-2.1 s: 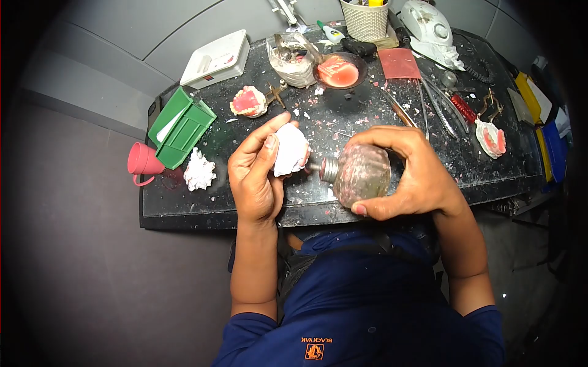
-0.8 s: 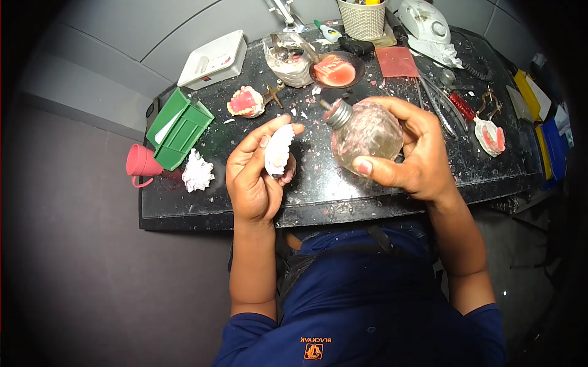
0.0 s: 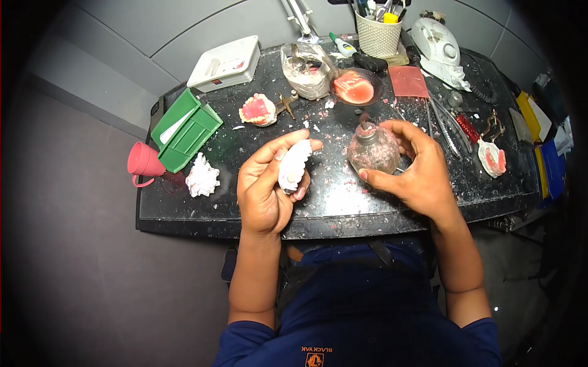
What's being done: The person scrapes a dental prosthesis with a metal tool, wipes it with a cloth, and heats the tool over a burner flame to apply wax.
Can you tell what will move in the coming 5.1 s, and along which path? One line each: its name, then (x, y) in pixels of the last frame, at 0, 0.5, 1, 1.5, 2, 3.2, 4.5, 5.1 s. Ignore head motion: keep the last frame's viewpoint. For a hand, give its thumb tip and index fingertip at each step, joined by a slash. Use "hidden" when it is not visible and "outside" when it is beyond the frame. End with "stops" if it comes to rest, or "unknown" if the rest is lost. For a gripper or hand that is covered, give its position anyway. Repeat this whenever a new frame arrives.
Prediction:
white plaster dental cast with wax prosthesis: (294, 165) (283, 159) (269, 143) (273, 141) (295, 153) (372, 302) (341, 242) (357, 249)
flat metal wax tool: hidden hidden hidden hidden hidden hidden (510, 174) (478, 263)
left hand: (278, 149)/(302, 131) (276, 153)/(270, 111) (261, 152)/(267, 121) (270, 147)/(275, 122) (303, 166)/(283, 123) (386, 327)/(374, 264) (305, 254)/(368, 191) (383, 257)/(357, 238)
right hand: (365, 173)/(382, 130) (370, 175)/(389, 125) (476, 159)/(486, 149) (472, 160)/(480, 146) (449, 177)/(457, 173) (468, 110)/(466, 110) (499, 152)/(481, 151) (439, 241)/(441, 229)

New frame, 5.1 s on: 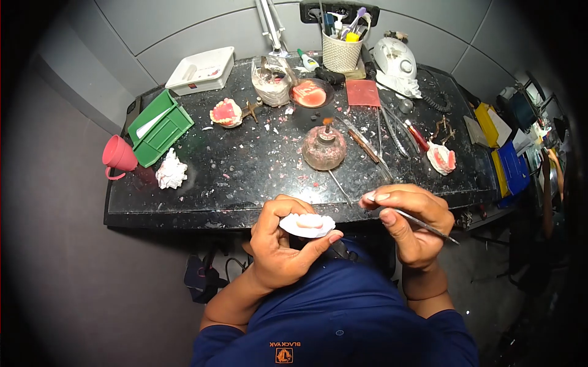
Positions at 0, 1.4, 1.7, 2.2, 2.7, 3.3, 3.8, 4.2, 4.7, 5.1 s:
white plaster dental cast with wax prosthesis: (307, 225) (287, 186) (291, 192) (296, 215) (302, 223) (307, 245) (307, 246) (306, 245) (311, 224) (305, 229)
flat metal wax tool: (418, 222) (367, 143) (370, 146) hidden hidden (398, 160) stops
slim metal carving tool: hidden hidden hidden (393, 139) (418, 153) (378, 259) (378, 259) (381, 252) (379, 248) (366, 268)
left hand: (333, 234)/(306, 213) (309, 192)/(285, 176) (313, 199)/(287, 183) (321, 219)/(295, 201) (332, 234)/(305, 214) (326, 267)/(321, 237) (325, 267)/(322, 238) (324, 279)/(322, 245) (339, 236)/(309, 216) (327, 228)/(302, 220)
right hand: (380, 210)/(380, 199) (382, 158)/(390, 157) (387, 160)/(391, 161) (402, 158)/(401, 156) (390, 171)/(394, 165) (334, 257)/(336, 246) (332, 254)/(331, 245) (341, 238)/(345, 229) (340, 231)/(344, 218) (327, 248)/(331, 236)

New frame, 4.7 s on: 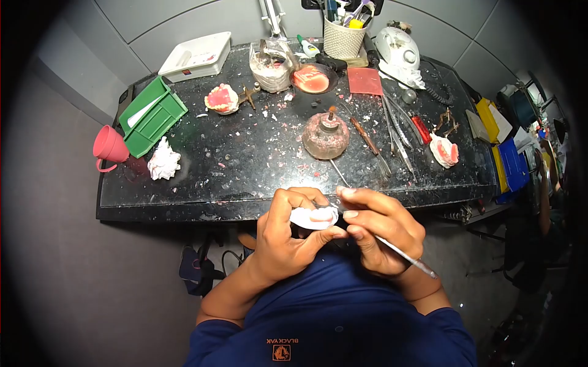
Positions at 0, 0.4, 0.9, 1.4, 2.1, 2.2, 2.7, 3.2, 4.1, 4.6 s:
white plaster dental cast with wax prosthesis: (314, 217) (308, 222) (307, 224) (310, 221) (312, 198) (317, 199) (317, 200) (288, 188) (323, 214) (323, 215)
slim metal carving tool: (388, 244) (373, 265) (368, 269) (378, 254) (388, 236) (391, 235) (388, 245) (437, 216) (380, 267) (380, 266)
left hand: (343, 230)/(312, 209) (330, 221)/(304, 213) (334, 223)/(301, 214) (336, 222)/(306, 213) (318, 211)/(310, 180) (327, 214)/(323, 174) (325, 212)/(318, 174) (295, 195)/(288, 163) (333, 221)/(329, 187) (333, 222)/(331, 191)
right hand: (347, 226)/(351, 212) (332, 243)/(337, 230) (335, 241)/(335, 230) (340, 233)/(345, 217) (350, 225)/(352, 207) (351, 221)/(355, 205) (347, 228)/(353, 212) (420, 201)/(417, 188) (338, 242)/(344, 227) (342, 243)/(346, 227)

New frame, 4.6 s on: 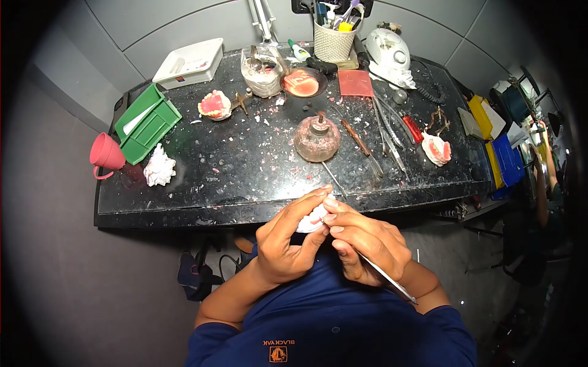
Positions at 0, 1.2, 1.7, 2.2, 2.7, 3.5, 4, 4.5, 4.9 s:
white plaster dental cast with wax prosthesis: (315, 217) (315, 219) (310, 214) (312, 218) (312, 225) (313, 235) (312, 239) stops
slim metal carving tool: (372, 264) (375, 262) (382, 259) (378, 263) (377, 263) (386, 245) (384, 247) (385, 237) (386, 233)
left hand: (326, 223)/(321, 192) (328, 224)/(323, 195) (324, 224)/(308, 191) (326, 231)/(313, 191) unknown
right hand: (333, 243)/(336, 227) (336, 240)/(339, 227) (348, 239)/(347, 227) (341, 243)/(344, 229) (339, 240)/(342, 228) (346, 236)/(345, 225) (341, 241)/(339, 235) (341, 239)/(339, 235) (344, 237)/(342, 233)

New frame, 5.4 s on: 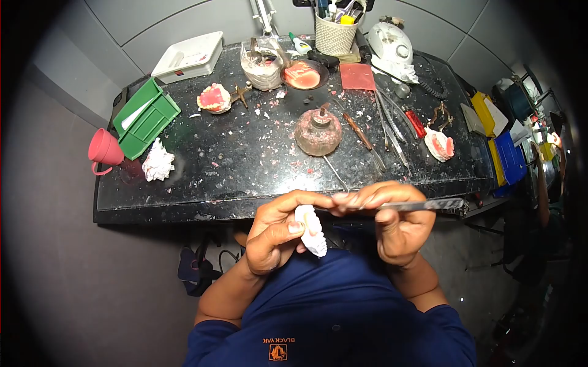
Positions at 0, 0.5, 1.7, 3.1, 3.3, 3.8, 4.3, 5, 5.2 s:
white plaster dental cast with wax prosthesis: (311, 230) (322, 218) (317, 219) (312, 243) (311, 243) (312, 243) (309, 237) (310, 230) (308, 232)
slim metal carving tool: (400, 206) (407, 232) (389, 259) (388, 252) (388, 251) (390, 239) (429, 198) (384, 243) (381, 254)
left hand: (295, 226)/(329, 204) (318, 229)/(326, 202) (325, 232)/(325, 205) (298, 233)/(330, 227) (297, 234)/(329, 228) (298, 234)/(330, 229) (295, 223)/(330, 223) (326, 251)/(335, 209) (323, 257)/(336, 216)
right hand: (377, 213)/(368, 204) (366, 225)/(372, 206) (342, 245)/(347, 232) (341, 246)/(341, 238) (340, 250)/(341, 242) (343, 245)/(343, 239) (403, 207)/(394, 196) (345, 243)/(345, 231) (338, 252)/(338, 240)

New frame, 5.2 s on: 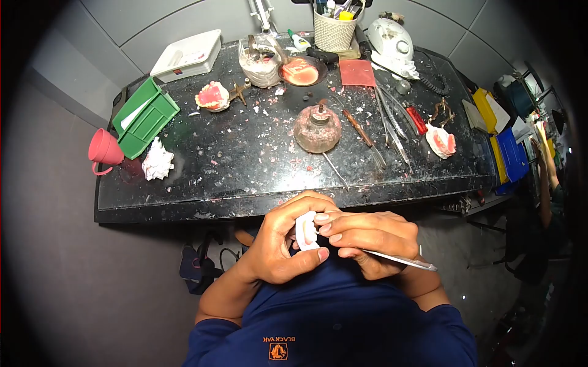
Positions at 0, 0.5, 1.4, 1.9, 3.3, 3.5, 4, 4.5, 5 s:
white plaster dental cast with wax prosthesis: (307, 230) (312, 218) (315, 223) (314, 251) (312, 242) (303, 214) (261, 148) (309, 94) (308, 105)
slim metal carving tool: (379, 254) (377, 258) (382, 253) (388, 247) (407, 214) (376, 144) (373, 137) stops
crumpled white wiping cloth: (396, 65) (396, 65) (396, 65) (396, 65) (396, 65) (396, 65) (395, 63) (478, 99) (476, 151)
left hand: (322, 255)/(335, 214) (333, 235)/(325, 206) (333, 251)/(322, 212) (315, 264)/(342, 210) (311, 258)/(345, 207) (300, 226)/(325, 173) (270, 159)/(253, 126) (312, 110)/(319, 65) (317, 118)/(308, 71)
right hand: (337, 251)/(337, 239) (333, 241)/(338, 229) (346, 236)/(344, 226) (345, 250)/(345, 240) (373, 217)/(367, 218) (379, 160)/(394, 172) (415, 70)/(414, 64) (459, 103)/(465, 105) (419, 140)/(423, 135)

